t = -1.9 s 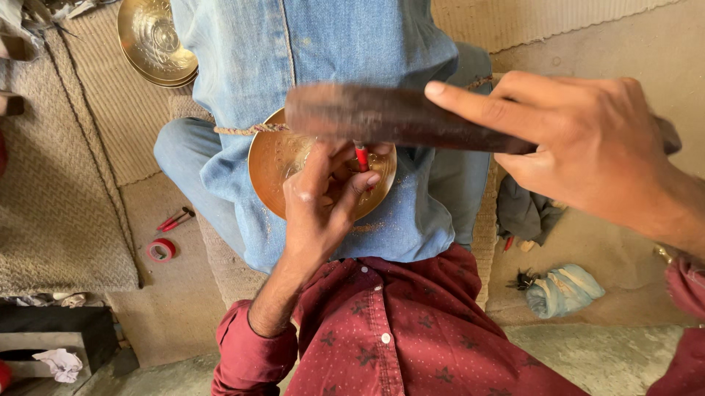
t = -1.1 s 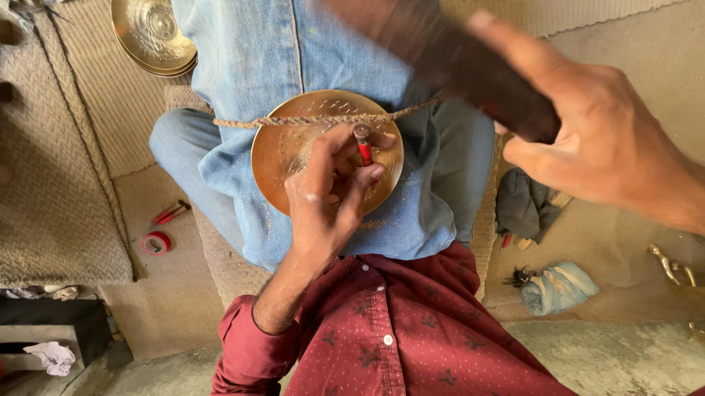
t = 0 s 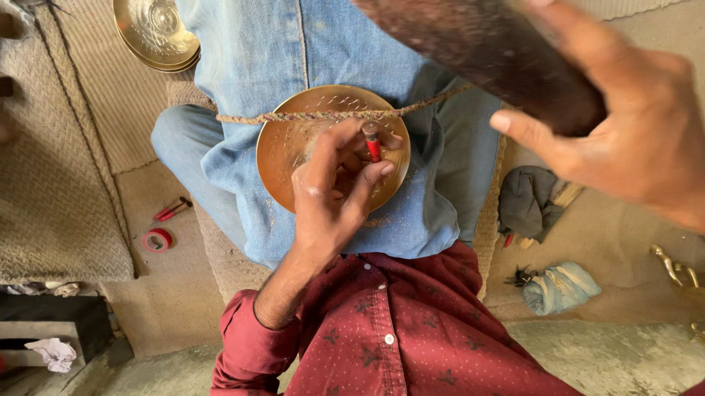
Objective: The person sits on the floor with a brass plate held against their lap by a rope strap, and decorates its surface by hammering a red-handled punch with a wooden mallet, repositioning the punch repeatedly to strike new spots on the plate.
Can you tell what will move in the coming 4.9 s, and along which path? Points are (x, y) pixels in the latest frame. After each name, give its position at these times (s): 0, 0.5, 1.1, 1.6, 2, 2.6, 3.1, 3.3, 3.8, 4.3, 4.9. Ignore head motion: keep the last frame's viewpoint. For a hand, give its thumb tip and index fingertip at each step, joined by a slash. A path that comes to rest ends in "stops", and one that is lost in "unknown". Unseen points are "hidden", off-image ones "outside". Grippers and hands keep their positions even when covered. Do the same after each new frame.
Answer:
dark wooden mallet: (507, 64) (469, 95) (467, 75) (462, 95) (462, 92) (494, 88) (580, 155) (580, 149) (533, 95) (443, 107) (462, 113)
red-handled metal punch: (373, 146) (369, 143) (373, 145) (375, 147) (376, 149) (337, 210) (456, 380) (311, 248) (327, 140) (338, 152) (341, 152)
left hand: (384, 164)/(365, 125) (385, 162)/(365, 124) (382, 161)/(360, 135) (384, 161)/(365, 127) (386, 161)/(367, 129) (384, 210)/(360, 178) outside/(428, 388) (356, 228)/(310, 211) (350, 158)/(311, 122) (354, 158)/(326, 135) (352, 156)/(324, 139)
right hand: (516, 124)/(534, 32) (517, 126)/(473, 41) (525, 133)/(481, 33) (526, 117)/(479, 34) (536, 132)/(479, 43) (485, 143)/(529, 77) (481, 155)/(556, 129) (475, 153)/(534, 123) (480, 165)/(522, 138) (474, 138)/(495, 64) (502, 124)/(444, 65)

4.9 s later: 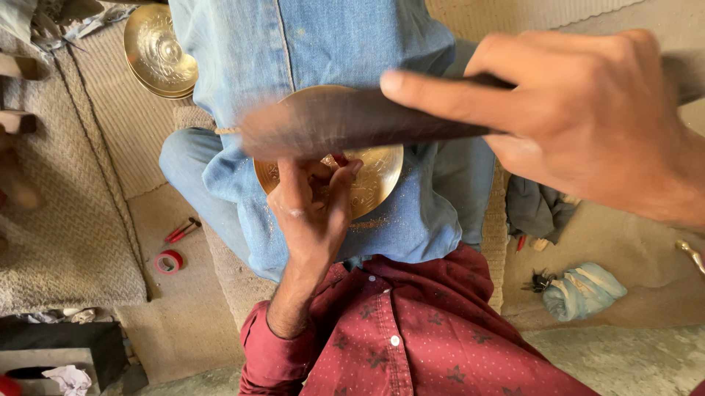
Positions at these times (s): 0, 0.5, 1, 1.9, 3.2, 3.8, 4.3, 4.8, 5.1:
dark wooden mallet: (452, 108) (406, 87) (451, 105) (450, 104) (379, 107) (398, 93) (486, 118) (491, 103) (583, 100)
red-handled metal punch: (339, 160) (338, 151) (343, 155) (344, 159) (254, 109) (259, 109) (325, 163) (338, 171) (340, 166)
left hand: (351, 163)/(322, 148) (353, 164)/(325, 134) (352, 162)/(327, 140) (356, 162)/(332, 154) (253, 130)/(243, 97) (254, 128)/(247, 95) (335, 182)/(310, 141) (342, 191)/(328, 152) (342, 189)/(330, 145)
right hand: (494, 117)/(427, 60) (514, 110)/(410, 73) (519, 118)/(416, 67) (506, 115)/(423, 50) (404, 160)/(437, 65) (406, 166)/(428, 94) (455, 176)/(483, 166) (471, 177)/(514, 114) (489, 152)/(580, 66)

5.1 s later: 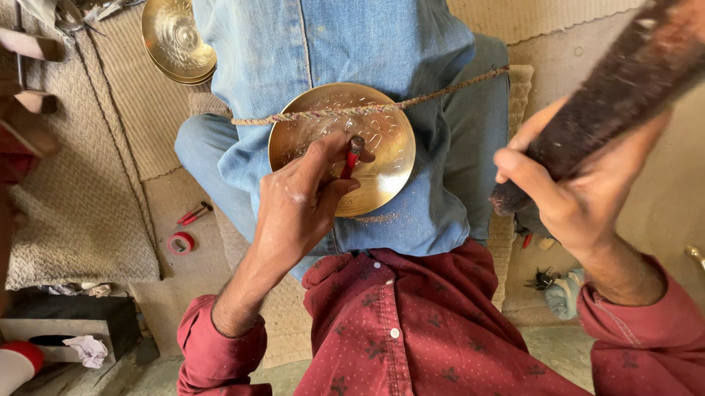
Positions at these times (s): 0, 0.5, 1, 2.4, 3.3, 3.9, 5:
dark wooden mallet: (600, 105) (434, 131) (469, 84) (414, 98) (427, 109) (392, 102) (538, 63)
red-handled metal punch: (351, 160) (350, 159) (352, 158) (327, 165) (329, 161) (331, 162) (349, 134)
left hand: (351, 182)/(342, 138) (352, 181)/(340, 138) (352, 179)/(342, 137) (344, 170)/(309, 150) (343, 167)/(309, 142) (344, 173)/(314, 148) (359, 148)/(334, 113)
right hand: (500, 152)/(599, 70) (478, 162)/(453, 107) (483, 168)/(494, 61) (483, 121)/(455, 42) (498, 126)/(387, 57) (483, 127)/(384, 56) (503, 112)/(505, 12)

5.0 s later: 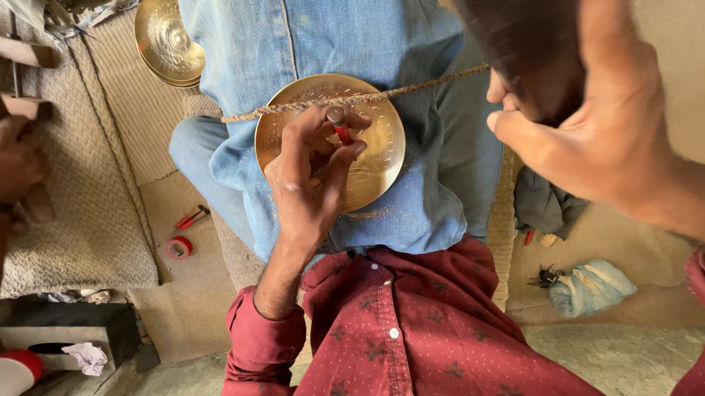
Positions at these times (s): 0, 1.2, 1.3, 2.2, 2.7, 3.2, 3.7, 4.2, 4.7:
dark wooden mallet: (529, 49) (442, 53) (455, 93) (436, 100) (337, 78) (440, 108) (369, 86) (445, 108) (371, 81)
red-handled metal punch: (342, 131) (349, 133) (349, 137) (313, 156) stops
left hand: (353, 145)/(326, 110) (356, 145)/(338, 112) (354, 147)/(334, 123) (326, 161)/(287, 143) (326, 163)/(289, 150) (328, 163)/(297, 159) (328, 164)/(297, 152) (326, 165)/(305, 157) (321, 161)/(287, 147)
right hand: (496, 103)/outside (518, 113)/(448, 19) (533, 105)/(428, 51) (503, 87)/(390, 71) (487, 99)/(368, 74) (498, 100)/(367, 90) (482, 107)/(371, 60) (505, 92)/(375, 90) (490, 111)/(391, 39)

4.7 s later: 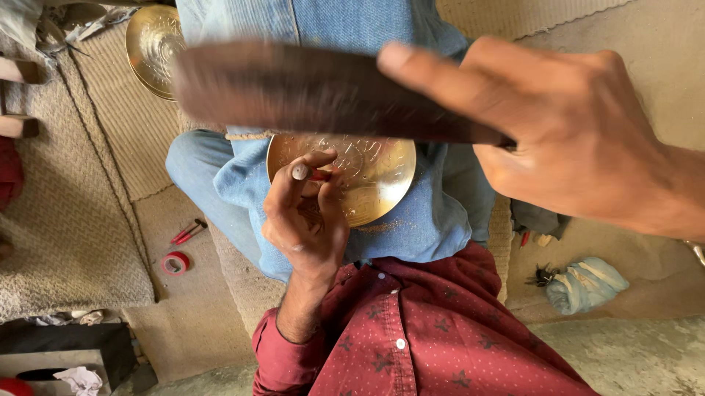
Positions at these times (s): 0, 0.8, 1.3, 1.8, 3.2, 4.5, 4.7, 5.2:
dark wooden mallet: (380, 97) (450, 120) (387, 88) (450, 116) (509, 116) (486, 91) (495, 85) (461, 128)
red-handled metal punch: (316, 174) (322, 174) (317, 167) (321, 172) (366, 158) (370, 156) stops
left hand: (326, 174)/(294, 162) (324, 175)/(300, 162) (326, 176)/(297, 152) (328, 175)/(301, 157) (363, 190)/(358, 140) (369, 183)/(366, 137) stops
right hand: (495, 122)/(403, 57) (492, 125)/(380, 104) (478, 134)/(399, 41) (493, 110)/(380, 92) (472, 178)/(501, 145) (504, 169)/(492, 88) (509, 166)/(498, 84) (508, 166)/(498, 78)

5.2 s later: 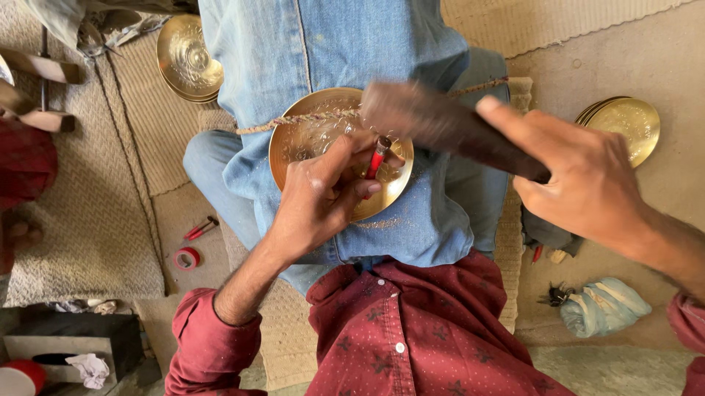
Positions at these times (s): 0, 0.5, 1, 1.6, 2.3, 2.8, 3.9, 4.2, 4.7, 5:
dark wooden mallet: (468, 134) (489, 108) (602, 96) (473, 113) (494, 93) (460, 133) (475, 111) (474, 107) (480, 106) (477, 100)
left hand: (373, 186)/(372, 141) (372, 187)/(374, 145) (371, 187)/(380, 146) (378, 184)/(376, 141) (383, 184)/(377, 140) (382, 185)/(380, 140) (384, 182)/(376, 138) stops
right hand: (516, 174)/(506, 85) (512, 170)/(485, 107) (517, 152)/(585, 66) (506, 168)/(485, 89) (508, 175)/(506, 69) (513, 170)/(514, 74) (516, 169)/(494, 78) (520, 167)/(479, 94) (511, 163)/(496, 72) (522, 150)/(502, 71)

